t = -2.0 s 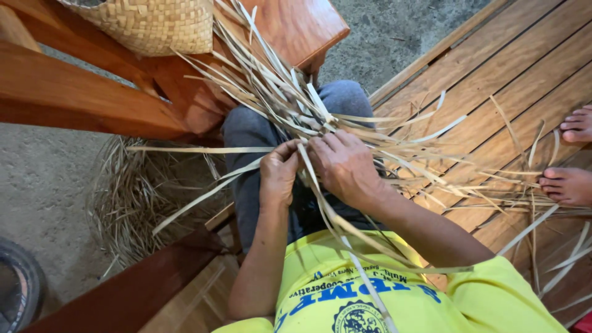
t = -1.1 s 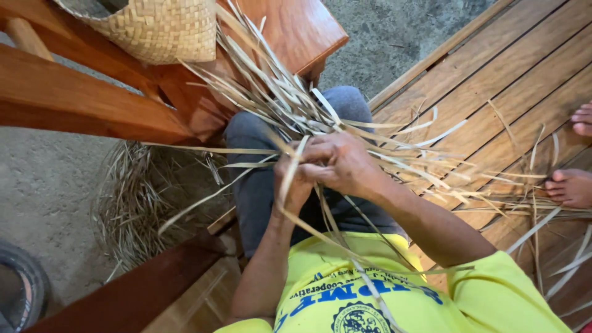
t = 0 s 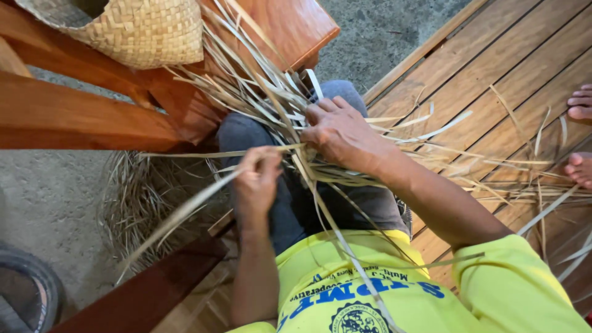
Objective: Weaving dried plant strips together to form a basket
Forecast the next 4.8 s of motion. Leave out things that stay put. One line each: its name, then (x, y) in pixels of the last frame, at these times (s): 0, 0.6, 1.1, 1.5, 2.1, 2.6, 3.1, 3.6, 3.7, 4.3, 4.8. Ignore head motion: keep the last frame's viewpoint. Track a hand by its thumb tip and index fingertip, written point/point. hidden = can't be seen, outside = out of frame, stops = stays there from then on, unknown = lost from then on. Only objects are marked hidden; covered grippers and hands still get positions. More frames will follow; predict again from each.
left hand: (276, 156)/(279, 159) (293, 151)/(293, 145) (293, 151)/(296, 148) (294, 150)/(296, 149) (299, 153)/(297, 143) (301, 163)/(300, 159) (297, 172)/(298, 160) (303, 155)/(306, 147) (305, 155)/(309, 145) (307, 152)/(308, 144) (300, 150)/(292, 151)
right hand: (303, 145)/(314, 143) (296, 145)/(305, 142) (303, 142)/(304, 141) (309, 149)/(308, 140) (311, 169)/(304, 163) (307, 172)/(299, 165) (294, 150)/(288, 146) (303, 145)/(306, 145) (306, 151)/(305, 149) (306, 150)/(303, 144) (303, 146)/(305, 143)

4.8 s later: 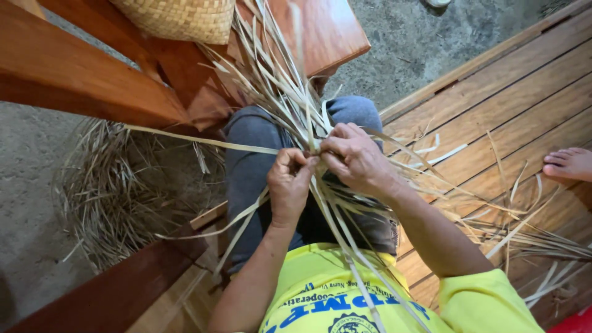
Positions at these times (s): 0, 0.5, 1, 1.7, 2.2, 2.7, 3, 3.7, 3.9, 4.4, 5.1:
partly woven basket with long loose strips: (315, 153) (331, 152) (325, 159) (321, 162) (330, 166) (324, 164) (325, 161) (322, 161) (319, 159) stops
left hand: (313, 160)/(306, 160) (314, 159)/(310, 152) (338, 199)/(347, 196) (315, 166)/(309, 165) (318, 166)/(313, 166) (312, 167)/(320, 164) (316, 161)/(315, 157) (319, 172)/(321, 167) (320, 171)/(318, 167) (323, 161)/(328, 152) (319, 154)/(324, 145)
right hand: (321, 157)/(323, 155) (275, 242)/(253, 223) (333, 158)/(325, 152) (335, 165)/(321, 151) (367, 129)/(364, 112) (325, 167)/(335, 167) (339, 178)/(329, 170) (329, 162)/(319, 157) (328, 151)/(320, 144) (328, 156)/(332, 157) (331, 157)/(322, 157)

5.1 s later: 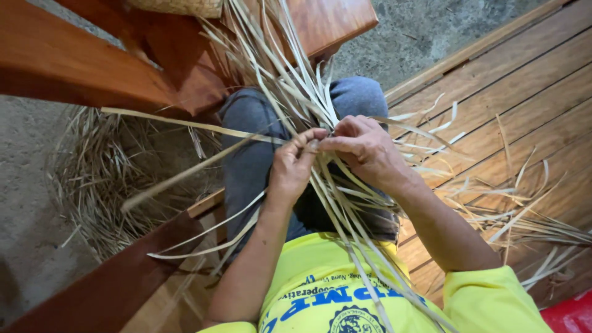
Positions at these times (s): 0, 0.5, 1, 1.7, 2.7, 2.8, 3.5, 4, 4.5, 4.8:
partly woven basket with long loose strips: (321, 143) (327, 144) (323, 148) (326, 148) (335, 148) (336, 148) (324, 140) (327, 148) (326, 144) (330, 144)
left hand: (319, 142)/(324, 132) (325, 158)/(327, 146) (275, 147)/(260, 143) (318, 152)/(315, 150) (324, 153)/(322, 153) (328, 155)/(325, 154) (328, 156)/(322, 157) (320, 153)/(323, 157) (321, 148)/(315, 139) (326, 148)/(325, 138)
right hand: (331, 146)/(322, 147) (330, 149)/(325, 146) (331, 145)/(326, 141) (340, 149)/(329, 139) (348, 174)/(336, 167) (347, 173)/(336, 167) (333, 132)/(329, 133) (337, 141)/(340, 141) (333, 140)/(333, 135) (336, 141)/(330, 137)

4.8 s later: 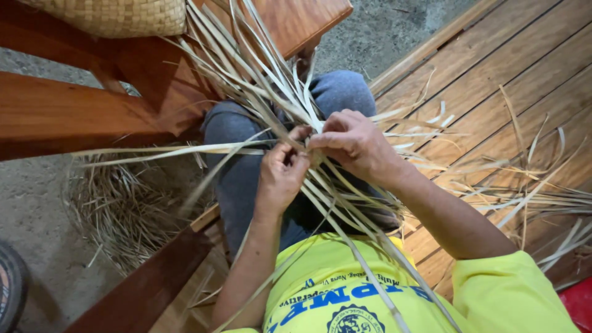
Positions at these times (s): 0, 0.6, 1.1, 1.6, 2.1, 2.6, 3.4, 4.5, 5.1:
left hand: (308, 154)/(306, 144) (117, 244)/(105, 240) (303, 150)/(296, 146) (300, 161)/(303, 153) (303, 152)/(300, 143) (309, 150)/(309, 146) (314, 159)/(310, 155) (291, 138)/(287, 159) (310, 143)/(299, 157)
right hand: (316, 147)/(309, 144) (309, 148)/(306, 146) (320, 150)/(308, 138) (299, 156)/(299, 148) (328, 169)/(314, 162) (325, 169)/(316, 165) (312, 149)/(310, 143) (366, 204)/(379, 215) (521, 301)/(520, 300)

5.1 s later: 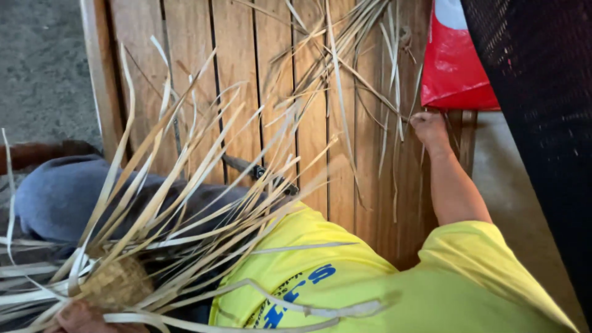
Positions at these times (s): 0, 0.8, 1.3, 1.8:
partly woven basket with long loose strips: (113, 280) (115, 282) (110, 288) (106, 293)
single dried plant strip: (388, 102) (374, 118) (372, 55) outside
left hand: (69, 303)/(92, 307) (74, 304)/(81, 294) (73, 305)/(90, 301) (79, 307)/(93, 300)
right hand: (410, 118)/(409, 118) (379, 124)/(378, 125) (417, 78)/(419, 60) outside

